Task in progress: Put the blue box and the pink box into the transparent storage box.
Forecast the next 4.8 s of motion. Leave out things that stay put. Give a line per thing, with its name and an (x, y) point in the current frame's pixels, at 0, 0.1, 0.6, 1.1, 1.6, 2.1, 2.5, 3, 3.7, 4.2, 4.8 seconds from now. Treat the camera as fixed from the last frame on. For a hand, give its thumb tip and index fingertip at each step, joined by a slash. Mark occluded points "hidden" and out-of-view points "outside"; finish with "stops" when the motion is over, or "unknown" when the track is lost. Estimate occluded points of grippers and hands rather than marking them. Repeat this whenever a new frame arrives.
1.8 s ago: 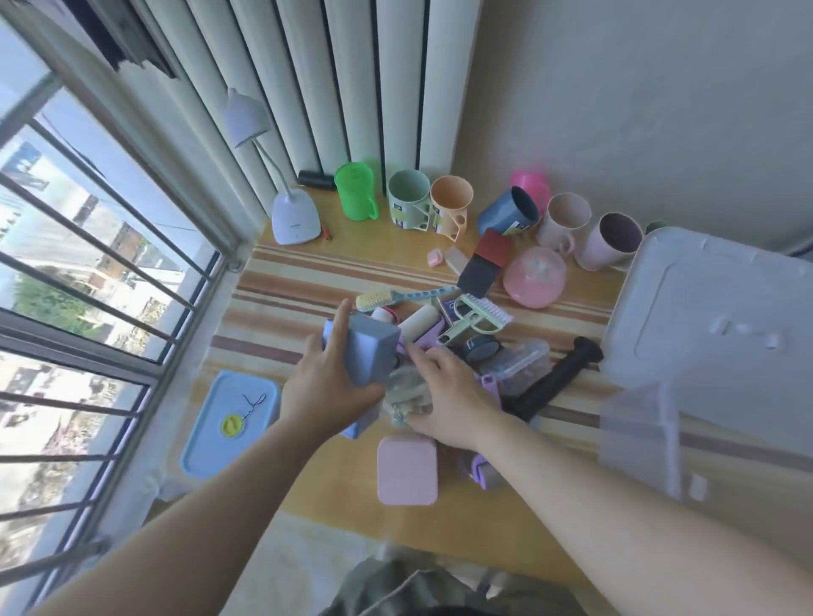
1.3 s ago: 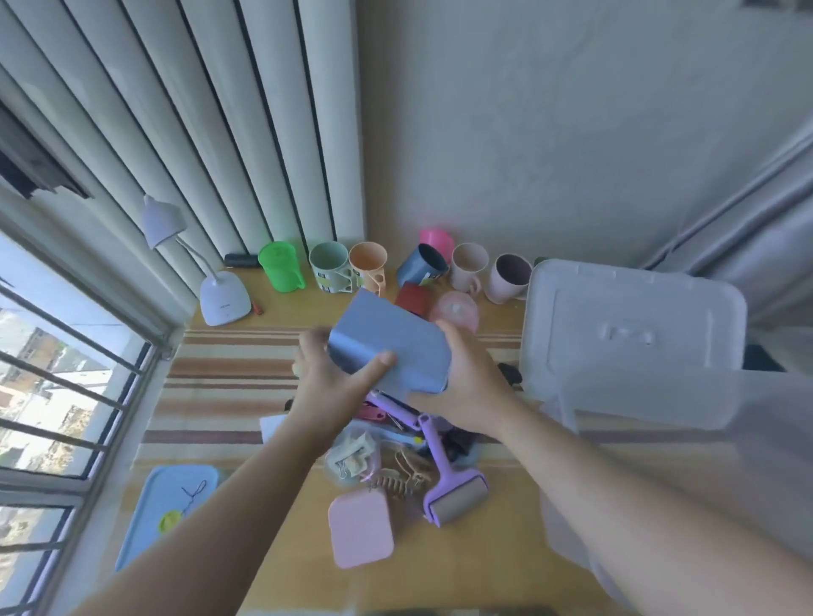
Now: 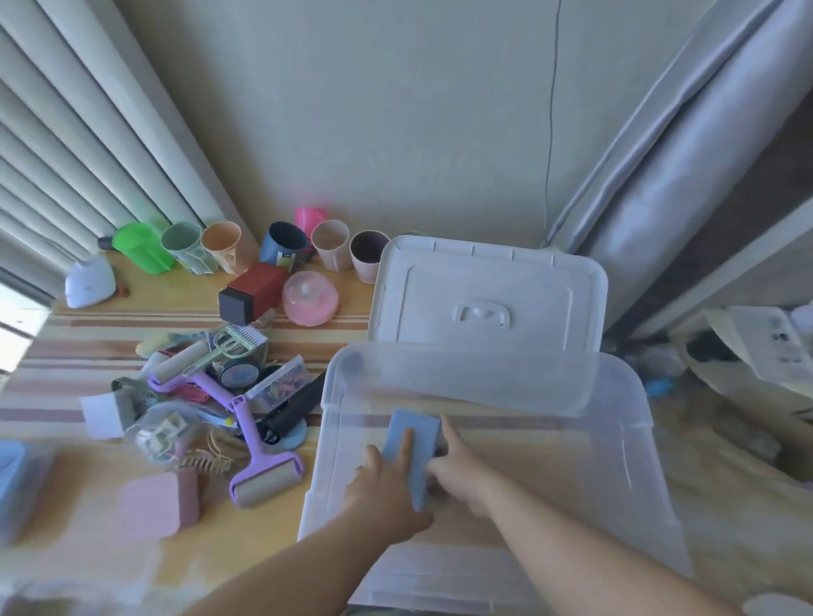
blue rectangular box: (413, 451) (407, 456) (382, 404) (374, 426) stops
pink square box: (159, 504) (159, 504) (159, 504) (159, 504) (159, 504) (114, 478) (144, 461) (203, 436) (426, 467) (436, 426) (431, 429)
small white lattice box: (107, 414) (107, 414) (107, 414) (107, 414) (107, 414) (107, 414) (107, 414) (110, 404) (355, 431) (393, 440) (441, 443)
left hand: (431, 511)/(409, 429) (410, 511)/(406, 429) (378, 469)/(402, 409) (292, 430)/(303, 410) (148, 561)/(147, 472) (114, 520)/(113, 442) (91, 500)/(150, 434) (115, 412)/(93, 392) (347, 470)/(350, 387) (385, 469)/(390, 412) (441, 480)/(439, 415)
right hand: (430, 476)/(440, 414) (412, 460)/(428, 401) (407, 452)/(397, 410) (388, 421)/(392, 382) (194, 525)/(189, 476) (100, 551)/(133, 438) (117, 516)/(151, 419) (189, 478)/(217, 388) (431, 513)/(437, 431) (442, 460)/(449, 397) (446, 472)/(451, 416)

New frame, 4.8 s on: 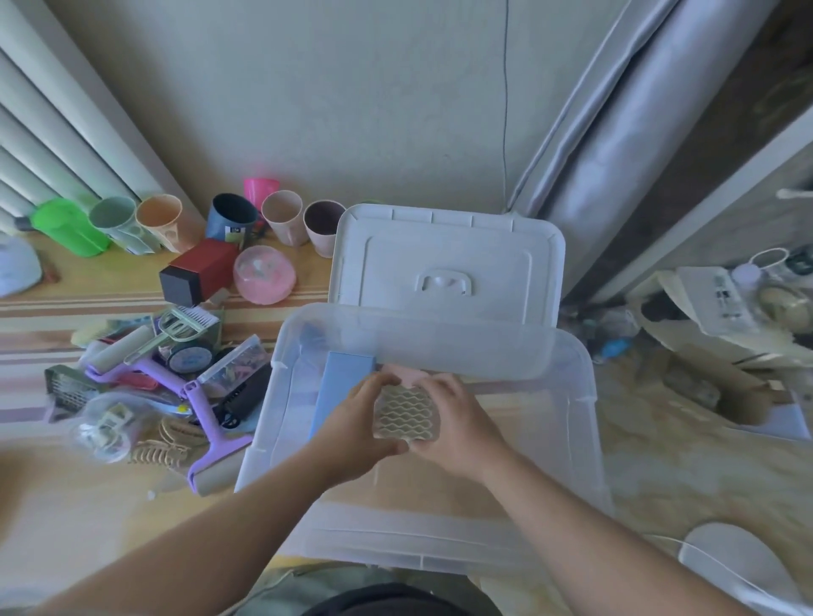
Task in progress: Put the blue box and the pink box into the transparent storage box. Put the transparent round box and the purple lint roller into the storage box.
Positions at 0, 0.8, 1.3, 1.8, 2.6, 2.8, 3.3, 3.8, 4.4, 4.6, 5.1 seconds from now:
small white lattice box: (405, 413) (393, 385) stops
transparent round box: (109, 427) (109, 427) (109, 427) (104, 424) (182, 366) (216, 376) (365, 433) (374, 455) (377, 439) stops
small clear rectangular case: (232, 368) (232, 368) (232, 368) (232, 368) (241, 350) (262, 354) (249, 334) (333, 395) (355, 484) (341, 485) (337, 487)
left hand: (406, 449)/(401, 385) (328, 445)/(334, 415) (123, 435)/(109, 389) (113, 430)/(90, 395) (213, 365)/(229, 334) (229, 388)/(236, 350) (222, 364)/(223, 312) (313, 442)/(314, 392) (331, 509)/(351, 454) (323, 433)/(365, 419) (309, 431)/(332, 426)
right hand: (412, 441)/(415, 385) (407, 422)/(416, 357) (178, 414)/(161, 384) (163, 453)/(181, 409) (162, 405)/(205, 318) (206, 412)/(248, 331) (353, 471)/(395, 396) (381, 504)/(392, 438) (371, 507)/(368, 460) (363, 501)/(364, 462) (355, 499)/(365, 467)

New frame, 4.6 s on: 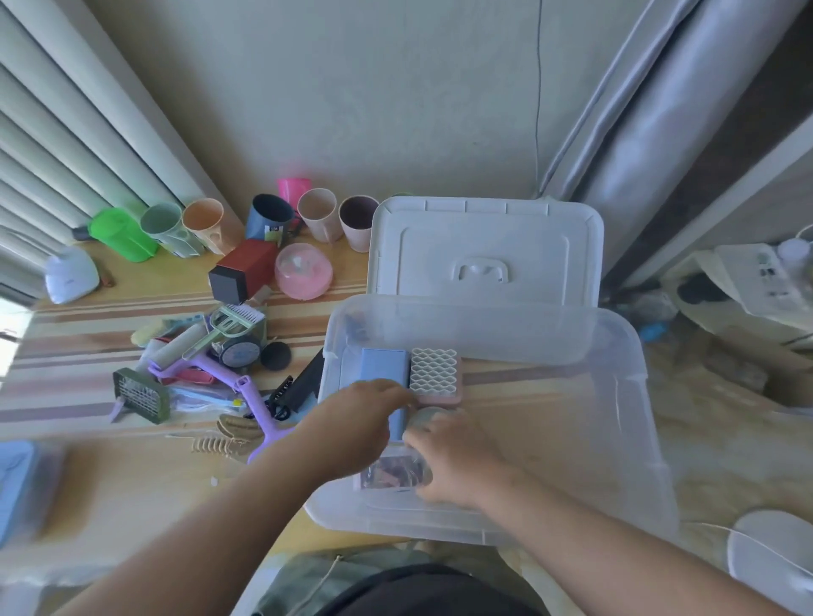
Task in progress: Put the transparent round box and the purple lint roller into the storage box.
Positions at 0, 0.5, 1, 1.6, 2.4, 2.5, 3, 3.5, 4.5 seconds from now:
purple lint roller: (271, 433) (271, 433) (271, 433) (271, 433) (266, 437) (266, 436) (246, 398) (188, 345) (492, 389)
purple lint roller: (189, 356) (189, 356) (189, 356) (189, 356) (189, 356) (189, 356) (187, 357) (61, 318) (434, 401)
left hand: (377, 418)/(415, 403) (361, 417)/(382, 412) (364, 443)/(370, 419) (381, 442)/(388, 412) (192, 470)/(210, 429) (182, 436)/(194, 408) (171, 370)/(187, 350) (47, 345)/(52, 286) (421, 403)/(425, 364)
right hand: (416, 483)/(414, 446) (406, 482)/(412, 452) (434, 454)/(459, 427) (413, 438)/(416, 385) (244, 438)/(263, 424) (250, 428)/(263, 416) (231, 374)/(235, 386) (176, 354)/(199, 353) (481, 435)/(492, 428)

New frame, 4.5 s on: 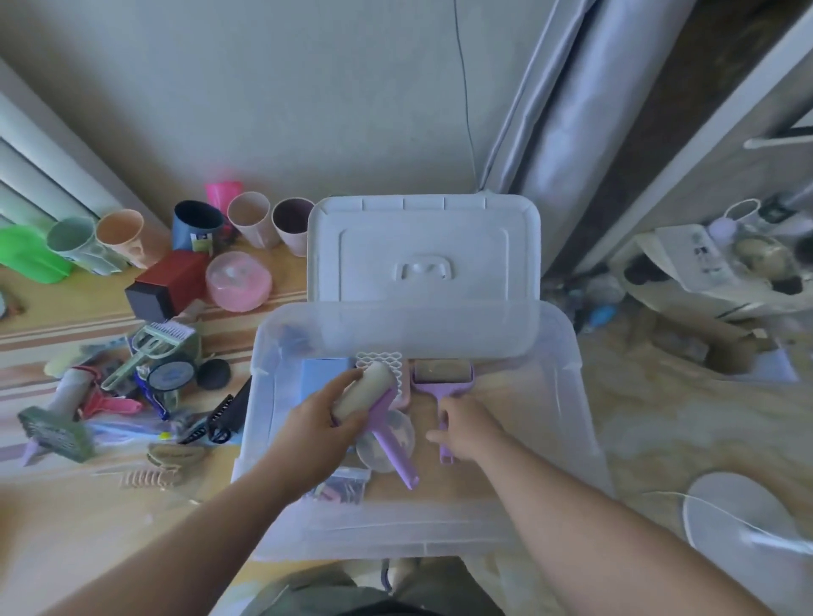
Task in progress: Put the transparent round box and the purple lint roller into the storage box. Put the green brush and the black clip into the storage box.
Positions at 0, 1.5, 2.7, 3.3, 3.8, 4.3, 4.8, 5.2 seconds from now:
purple lint roller: (373, 409) (437, 474) hidden hidden (434, 472) stops
light green brush: (151, 348) (151, 348) (160, 332) (111, 360) (245, 330) (397, 455) (407, 447) (407, 447)
dark green mesh tray: (56, 433) (56, 433) (50, 435) (63, 441) (155, 355) (365, 403) (395, 443) (428, 444)
left hand: (360, 412)/(363, 372) (365, 444)/(380, 418) (21, 452)/(8, 408) (29, 446)/(39, 430) (131, 390)/(129, 377) (357, 452)/(365, 386) (392, 480)/(395, 395) (426, 475)/(425, 386)
right hand: (432, 437)/(443, 428) (449, 441)/(441, 439) (133, 376)/(104, 363) (90, 360)/(80, 351) (268, 369)/(288, 361) (445, 468)/(446, 452) (448, 439)/(442, 388) (433, 479)/(428, 400)

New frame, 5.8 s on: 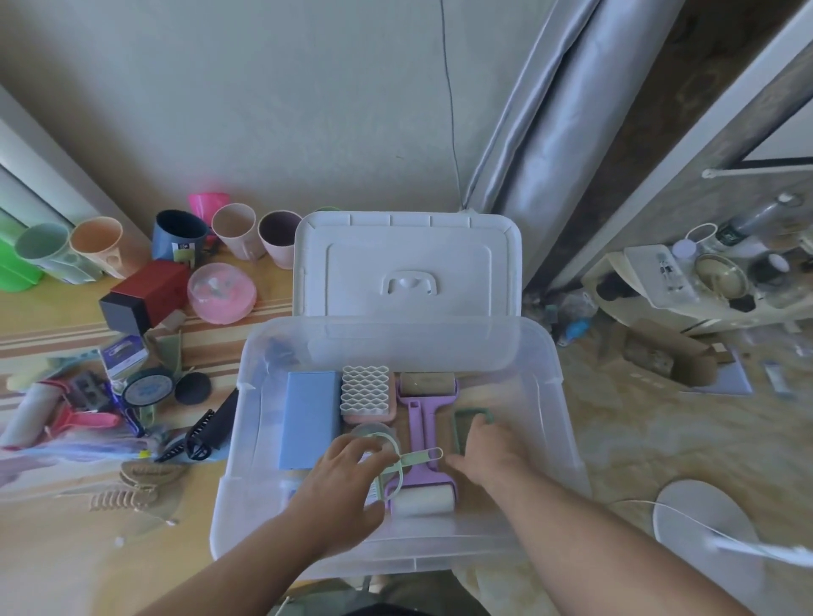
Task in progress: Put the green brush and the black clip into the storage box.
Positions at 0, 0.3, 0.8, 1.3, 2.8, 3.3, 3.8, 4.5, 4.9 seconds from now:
black hair clip: (193, 437) (193, 437) (185, 442) (177, 448) (162, 464) (453, 457) (469, 501) (478, 496) (483, 492)
tan loop hair clip: (151, 474) (151, 474) (151, 474) (151, 474) (135, 380) (328, 430) (392, 480) (429, 468) (476, 390)
left hand: (383, 500)/(398, 454) (375, 501)/(390, 444) (240, 400)/(234, 367) (58, 520)/(64, 472) (111, 409)/(74, 429) (329, 447)/(319, 419) (399, 495)/(406, 489) (435, 484)/(437, 474) (392, 476)/(399, 450)
right hand: (445, 455)/(484, 426) (453, 448)/(474, 418) (311, 411)/(308, 373) (172, 445)/(164, 436) (97, 517)/(106, 482) (417, 433)/(426, 451) (504, 517)/(485, 500) (441, 492)/(440, 469) (498, 399)/(493, 402)

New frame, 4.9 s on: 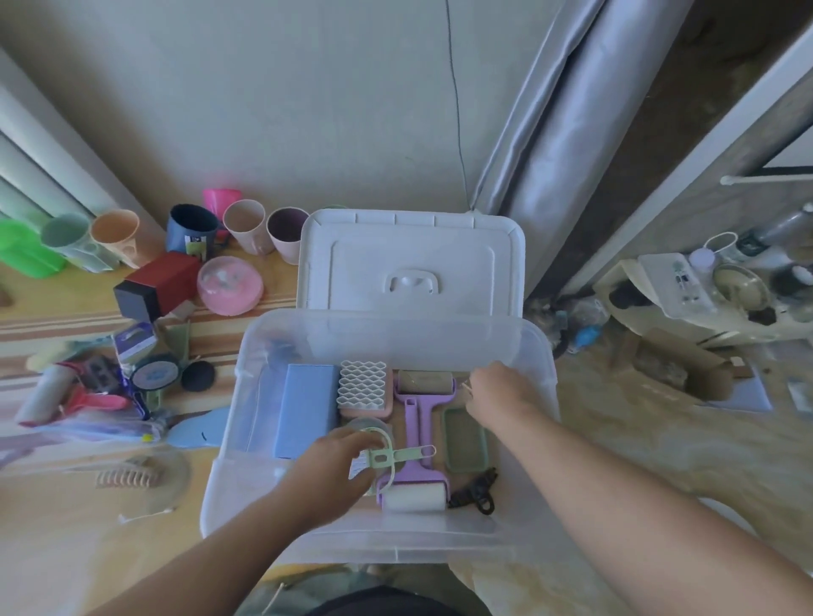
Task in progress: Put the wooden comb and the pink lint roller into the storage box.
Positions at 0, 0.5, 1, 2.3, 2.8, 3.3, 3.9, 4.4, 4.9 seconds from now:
beige toothed claw clip: (124, 478) (124, 478) (124, 478) (34, 506) (26, 522) (29, 522) (116, 395) (314, 450) (390, 489)
flat brown wooden comb: (169, 480) (169, 480) (169, 480) (158, 484) (147, 481) (116, 502) (317, 418) hidden hidden
left hand: (376, 466)/(385, 442) (298, 445)/(303, 399) (92, 475)/(100, 445) (34, 524)/(42, 497) (25, 539)/(35, 511) (29, 540)/(42, 507) (147, 398)/(143, 385) (324, 458)/(325, 404) (396, 508)/(416, 421)
right hand: (488, 396)/(483, 398) (378, 391)/(370, 359) (130, 442)/(110, 402) (157, 504)/(161, 445) (155, 506)/(159, 450) (129, 499)/(119, 493) (327, 414)/(320, 410) (374, 441)/(362, 435) (388, 518)/(386, 486)

